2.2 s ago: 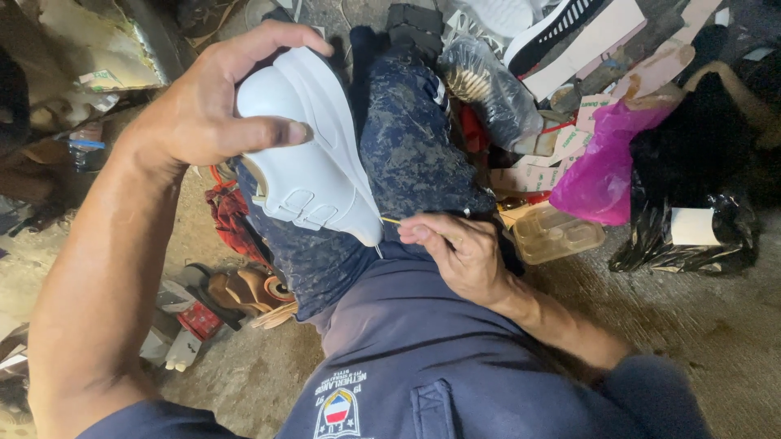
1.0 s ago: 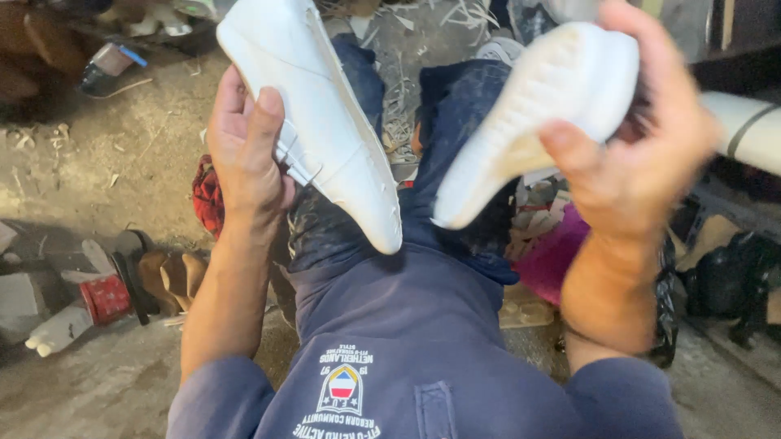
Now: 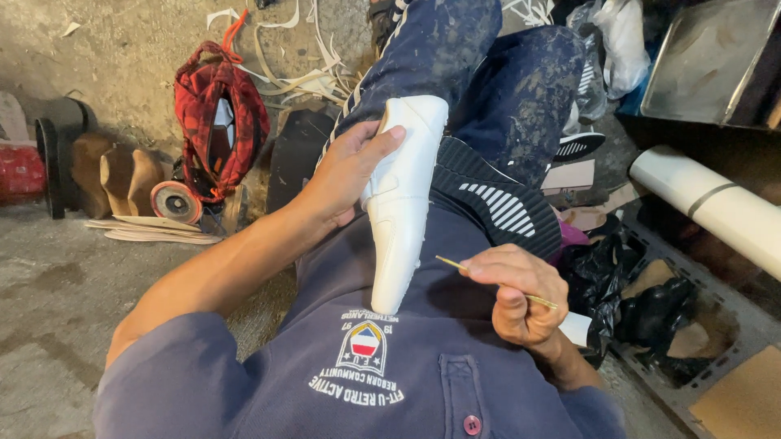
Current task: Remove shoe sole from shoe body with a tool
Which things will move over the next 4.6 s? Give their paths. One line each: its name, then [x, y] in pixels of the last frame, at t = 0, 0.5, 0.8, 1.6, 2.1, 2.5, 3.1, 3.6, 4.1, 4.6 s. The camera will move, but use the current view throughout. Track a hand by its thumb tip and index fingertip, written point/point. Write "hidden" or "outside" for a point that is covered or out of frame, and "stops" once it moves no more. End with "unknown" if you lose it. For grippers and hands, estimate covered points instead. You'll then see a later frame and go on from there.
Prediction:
white strapped shoe body: [403, 195] [409, 194] [410, 191] [411, 187] [409, 187] [410, 186] [412, 175] [451, 166] [471, 141] [450, 140]
thin yellowish stick tool: [494, 282] [476, 278] [488, 287] [483, 289] [477, 278] [480, 261] [526, 217] [566, 178] [527, 114] [528, 127]
left hand: [410, 130]/[399, 126] [417, 129]/[403, 125] [418, 128]/[403, 125] [410, 123]/[409, 118] [417, 124]/[402, 119] [417, 124]/[403, 118] [411, 120]/[404, 106] [440, 127]/[449, 73] [439, 176]/[468, 62] [406, 93]/[437, 118]
right hand: [509, 297]/[470, 271] [464, 283]/[441, 267] [467, 288]/[445, 276] [442, 288]/[441, 271] [438, 277]/[432, 265] [442, 253]/[438, 248] [501, 208]/[496, 198] [535, 171]/[550, 140] [435, 198]/[512, 123] [449, 149]/[501, 122]

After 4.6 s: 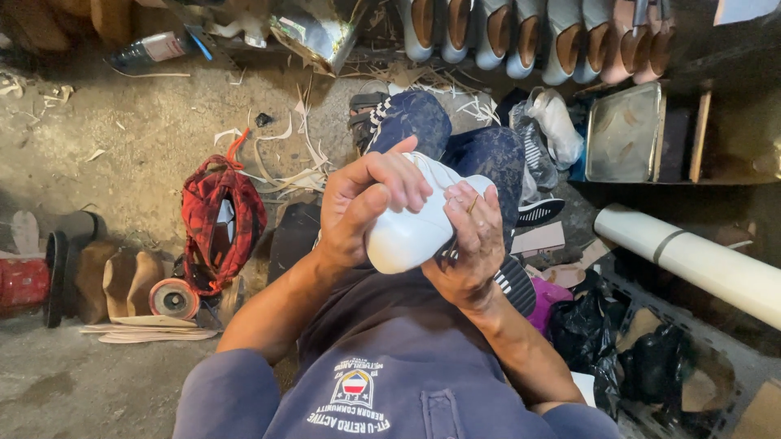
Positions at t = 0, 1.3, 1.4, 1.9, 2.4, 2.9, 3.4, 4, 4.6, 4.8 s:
white strapped shoe body: [415, 219] [302, 97] [301, 94] [426, 174] [623, 257] [661, 233] [524, 141] [410, 157] [416, 166] [422, 174]
white sole with black tread: [512, 285] [512, 285] [512, 285] [512, 285] [459, 261] [451, 198] [375, 141] [363, 131] [364, 136] [366, 143]
left hand: [377, 193]/[402, 205] [187, 70]/[232, 108] [178, 66]/[226, 107] [436, 368]/[440, 321] [480, 316]/[512, 284] [446, 233]/[461, 140] [317, 88]/[371, 68] [386, 156]/[374, 58] [409, 173]/[392, 71] [412, 179]/[395, 76]

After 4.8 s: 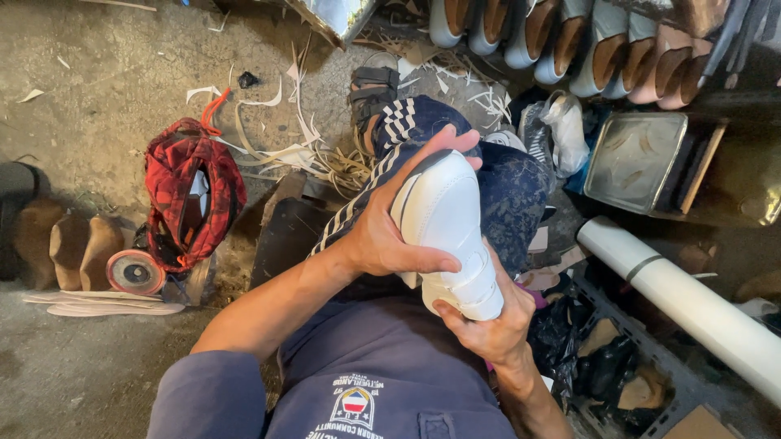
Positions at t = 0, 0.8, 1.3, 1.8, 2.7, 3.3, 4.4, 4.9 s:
white strapped shoe body: [454, 238] [526, 242] [483, 164] [522, 173] [551, 170] [544, 192] [474, 218] [492, 204]
white sole with black tread: [403, 213] [475, 261] [534, 187] [562, 188] [565, 176] [554, 206] [498, 267] [514, 245]
left hand: [454, 270]/[448, 131] [475, 162]/[458, 98] [451, 187]/[487, 219] [524, 204]/[503, 107] [562, 194]/[552, 127] [544, 235]/[543, 165] [500, 300]/[485, 234] [523, 267]/[487, 174]
right hand: [435, 299]/[486, 245] [560, 233]/[571, 208] [473, 215]/[536, 148] [594, 242]/[635, 122] [623, 179]/[611, 133] [615, 214]/[586, 153] [527, 283]/[504, 197] unknown

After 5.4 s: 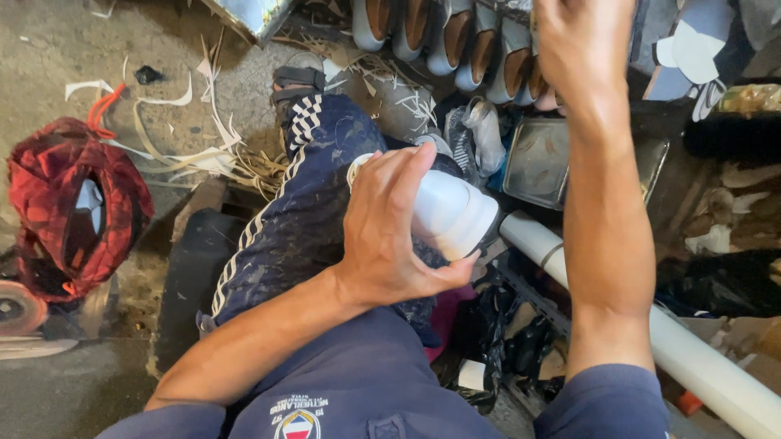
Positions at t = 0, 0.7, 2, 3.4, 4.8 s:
white strapped shoe body: [425, 201] [438, 199] [438, 198] [443, 180] [395, 181]
white sole with black tread: [467, 224] [480, 218] [481, 216] [486, 196] [453, 171]
thin yellowish stick tool: hidden [463, 283] [488, 273] [527, 239] [516, 200]
left hand: [472, 244]/[425, 154] [461, 248]/[444, 157] [482, 253]/[445, 161] [494, 222]/[438, 120] [415, 183]/[490, 163]
right hand: outside [455, 284]/[448, 269] [487, 286]/[480, 263] [533, 247]/[516, 232] [521, 209]/[499, 176]

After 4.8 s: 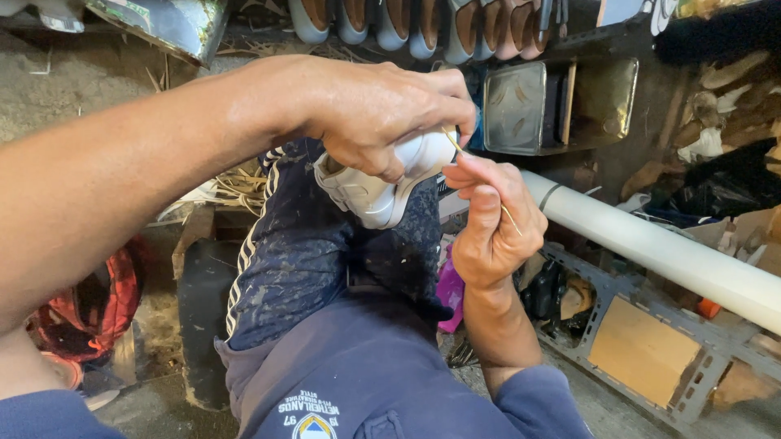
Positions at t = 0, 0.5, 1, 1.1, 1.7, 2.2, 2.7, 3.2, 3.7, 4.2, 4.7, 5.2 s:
white strapped shoe body: [372, 185] [373, 185] [367, 183] [371, 185] [374, 178] [378, 170] [409, 138] [351, 239] [405, 337] [376, 373] [351, 399] [399, 363]
white sole with black tread: [425, 161] [425, 156] [429, 153] [431, 153] [434, 145] [432, 135] [465, 123] [488, 247] [436, 316] stops
thin yellowish stick tool: [483, 182] [472, 172] [465, 178] [468, 174] [459, 193] [437, 197] [485, 207] [527, 215] [454, 281] [417, 328] [464, 306] [616, 328]
left hand: [391, 182]/[457, 146] [397, 177]/[458, 143] [403, 176]/[459, 140] [400, 175]/[459, 139] [402, 169]/[461, 130] [394, 167]/[458, 118] [423, 172]/[428, 62] [334, 185]/[345, 152] [394, 356]/[414, 281] [361, 360]/[388, 318] [300, 435]/[351, 350] [393, 357]/[401, 310]
right hand: [489, 190]/[463, 162] [480, 167]/[447, 158] [476, 175]/[445, 164] [478, 169]/[448, 158] [466, 190]/[440, 178] [444, 202]/[422, 189] [469, 153]/[475, 81] [467, 258]/[518, 196] [409, 354]/[442, 261] [375, 372]/[403, 317] [460, 310]/[444, 291] outside/[634, 322]

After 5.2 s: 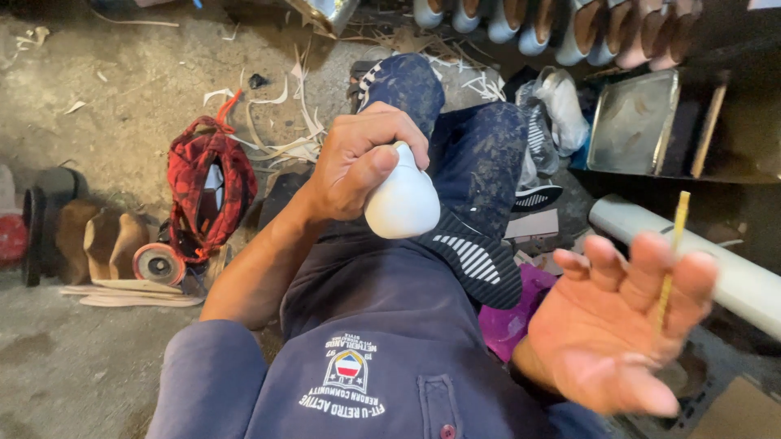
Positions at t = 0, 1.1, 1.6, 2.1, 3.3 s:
white strapped shoe body: [402, 198] [321, 133] [271, 98] [318, 173] [319, 144]
thin yellowish stick tool: [672, 260] outside hidden hidden hidden
left hand: [389, 151]/[421, 168] [243, 78]/[306, 113] [183, 50]/[224, 85] [204, 104]/[262, 148] [273, 140]/[332, 125]
right hand: [671, 406]/[703, 265] outside unknown

